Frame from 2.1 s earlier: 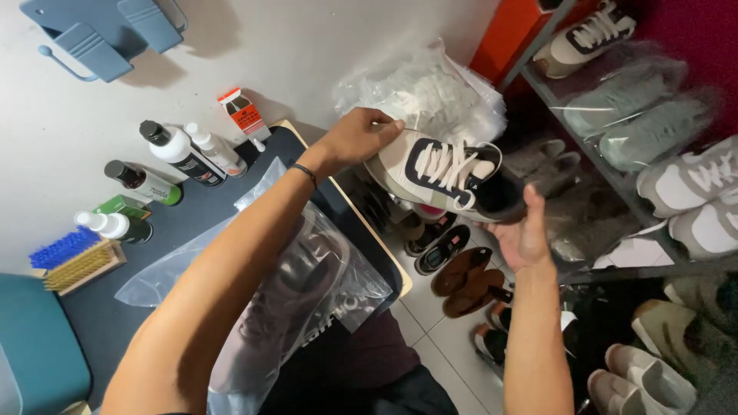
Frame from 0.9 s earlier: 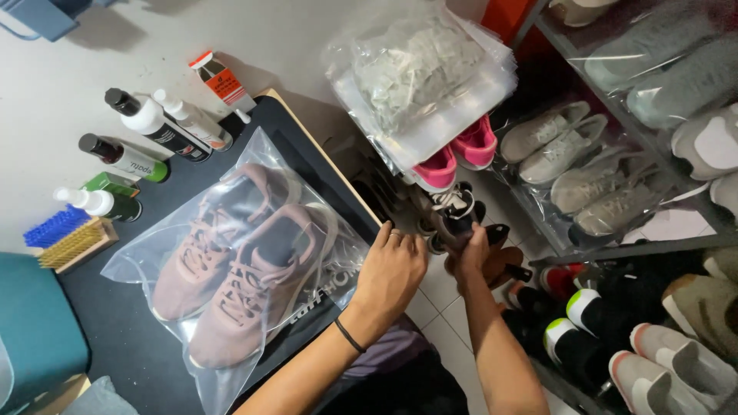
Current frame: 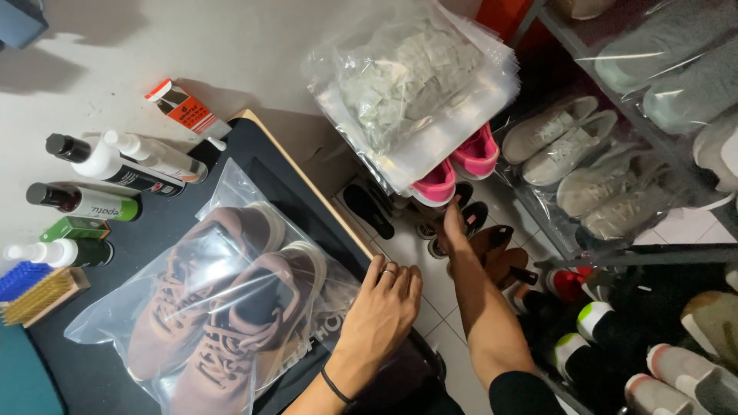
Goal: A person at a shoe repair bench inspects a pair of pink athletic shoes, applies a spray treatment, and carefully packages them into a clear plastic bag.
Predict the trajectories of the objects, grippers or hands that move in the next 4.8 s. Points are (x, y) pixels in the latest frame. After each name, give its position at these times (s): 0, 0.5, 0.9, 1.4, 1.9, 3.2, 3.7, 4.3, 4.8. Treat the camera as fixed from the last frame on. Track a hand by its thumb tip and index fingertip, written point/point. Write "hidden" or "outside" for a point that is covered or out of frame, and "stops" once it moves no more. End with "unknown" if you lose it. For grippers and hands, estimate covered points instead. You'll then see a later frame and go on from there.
white and black sneaker with beige toe: (581, 7) (581, 7) (581, 7) (581, 7) outside (512, 295) (496, 288) (481, 265) (482, 223)
left hand: (409, 289)/(411, 272) (427, 290)/(416, 284) (443, 266)/(438, 227) (450, 276)/(452, 251) (454, 278)/(456, 249) (483, 235)/(437, 210) (474, 236)/(468, 248) (475, 266)/(488, 270) (469, 340)/(480, 334)
right hand: (453, 193)/(457, 194) (523, 162)/(512, 178) outside outside outside (589, 215)/(588, 201) (496, 232)/(508, 201) (496, 315)/(508, 298) (514, 237)/(509, 233)

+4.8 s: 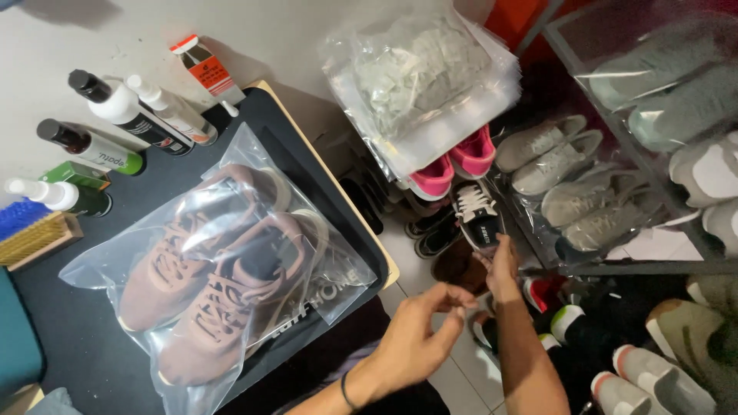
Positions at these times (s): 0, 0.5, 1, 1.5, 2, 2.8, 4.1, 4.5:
white and black sneaker with beige toe: (477, 213) (467, 201) (457, 196) hidden hidden hidden hidden hidden
pair of mauve sneakers in a clear plastic bag: (219, 271) (219, 271) (219, 271) (219, 271) (219, 271) (234, 273) (384, 186) (427, 160)
left hand: (462, 310)/(472, 308) (425, 284)/(429, 271) (428, 280)/(423, 271) (430, 282)/(423, 273) (309, 310)/(297, 286) (78, 334)/(92, 318) (230, 248)/(319, 217) (288, 212)/(362, 186)
right hand: (502, 237)/(497, 234) (483, 202)/(474, 204) (474, 187)/(461, 192) (459, 182)/(451, 174) (436, 178)/(427, 170) (309, 231)/(292, 215) (440, 184)/(426, 171) (507, 176)/(490, 158)

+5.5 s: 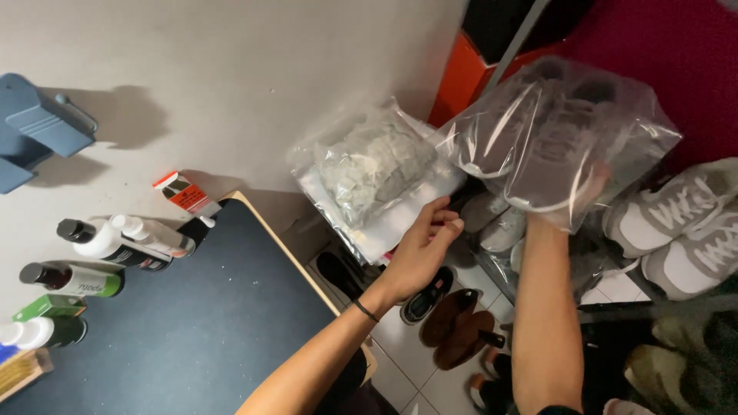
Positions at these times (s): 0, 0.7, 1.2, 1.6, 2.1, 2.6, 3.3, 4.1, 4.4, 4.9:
pair of mauve sneakers in a clear plastic bag: (551, 136) (558, 111) (560, 115) (556, 115) (560, 110) (569, 103) (563, 104) (551, 112) stops
left hand: (462, 220)/(448, 200) (454, 241)/(452, 215) (454, 244)/(453, 219) (454, 245)/(452, 221) (455, 248)/(452, 222) (453, 252)/(447, 222) (437, 242)/(434, 224) (376, 305)/(379, 295) (371, 319)/(369, 305) (371, 324)/(364, 310)
right hand: (597, 145)/(576, 115) (603, 121)/(586, 96) (588, 135)/(591, 131) (555, 120)/(604, 125) (576, 108)/(623, 128) (499, 158)/(523, 122) (507, 155)/(519, 133) (421, 277)/(410, 254) (418, 270)/(414, 249) (417, 272)/(417, 249)

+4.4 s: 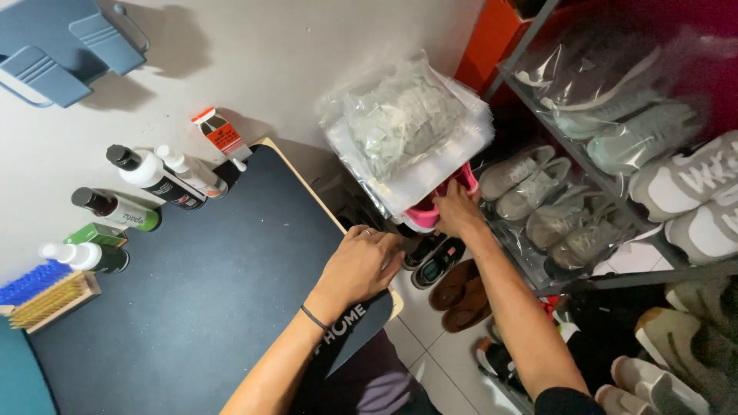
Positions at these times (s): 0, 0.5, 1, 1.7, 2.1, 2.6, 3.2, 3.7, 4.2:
bright pink athletic shoe: (423, 212) (423, 211) (429, 216) (431, 218) (435, 219) (438, 221) (466, 252) (470, 287) (336, 347)
bright pink athletic shoe: (462, 182) (459, 186) (469, 197) (471, 201) (474, 202) (481, 206) (526, 233) (545, 257) (455, 248)
left hand: (400, 257)/(397, 246) (401, 261)/(393, 250) (401, 261)/(389, 249) (435, 246)/(424, 228) (421, 229)/(421, 232) (435, 249)/(431, 237) (492, 311)/(480, 272) (476, 323)/(470, 287) (364, 384)/(356, 367)
right hand: (438, 227)/(435, 207) (437, 229)/(438, 207) (452, 242)/(445, 225) (456, 251)/(451, 228) (457, 252)/(451, 234) (474, 257)/(462, 233) (503, 294)/(499, 261) (551, 307)/(514, 259) (458, 320)/(441, 303)

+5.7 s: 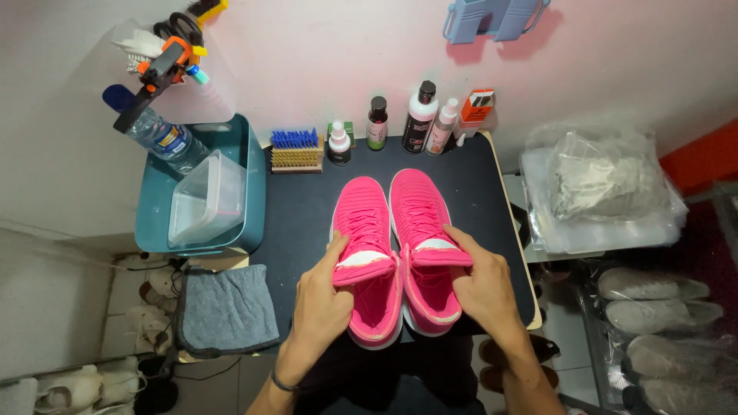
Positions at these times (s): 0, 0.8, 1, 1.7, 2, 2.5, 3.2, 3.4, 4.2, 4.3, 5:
left hand: (336, 292)/(346, 236) (361, 181)/(353, 179) (362, 183)/(360, 175) (365, 181)/(366, 173) (353, 180)/(363, 171) (362, 190)/(361, 169) (353, 178)/(349, 169) (350, 179)/(348, 170) (381, 168)/(376, 167) (403, 171)/(387, 169) (398, 173)/(393, 162)
right hand: (470, 273)/(444, 227) (385, 183)/(395, 177) (407, 173)/(405, 167) (405, 174)/(404, 168) (405, 168)/(403, 163) (409, 161)/(404, 165) (412, 173)/(408, 159) (411, 170)/(406, 161) (436, 186)/(430, 182) (428, 201)/(423, 186) (419, 206)/(414, 196)

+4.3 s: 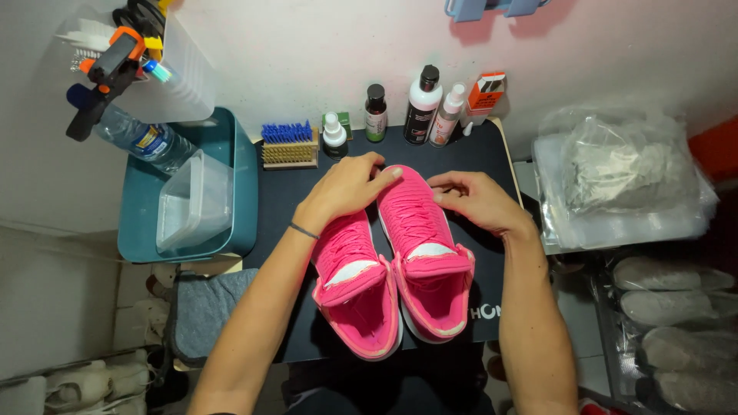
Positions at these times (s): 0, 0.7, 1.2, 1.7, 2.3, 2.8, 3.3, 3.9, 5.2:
bright pink athletic shoe: (352, 270) (352, 270) (352, 270) (350, 265) (342, 278) (356, 281) (353, 287) (372, 275) (362, 279)
bright pink athletic shoe: (423, 249) (418, 256) (419, 252) (429, 223) (427, 238) stops
left hand: (401, 171)/(385, 166) (395, 175)/(389, 162) (398, 170)/(392, 158) (352, 199)/(322, 194) (343, 193)/(332, 179) (345, 196)/(334, 173) (355, 204)/(337, 180) (335, 212)/(345, 187) (332, 218)/(335, 207)
right hand: (430, 200)/(425, 183) (419, 212)/(414, 198) (422, 207)/(422, 196) (429, 182)/(432, 173) (390, 224)/(377, 183) (377, 229)/(370, 207) (374, 241)/(360, 204) (375, 207)/(357, 193) (362, 191)/(351, 166)

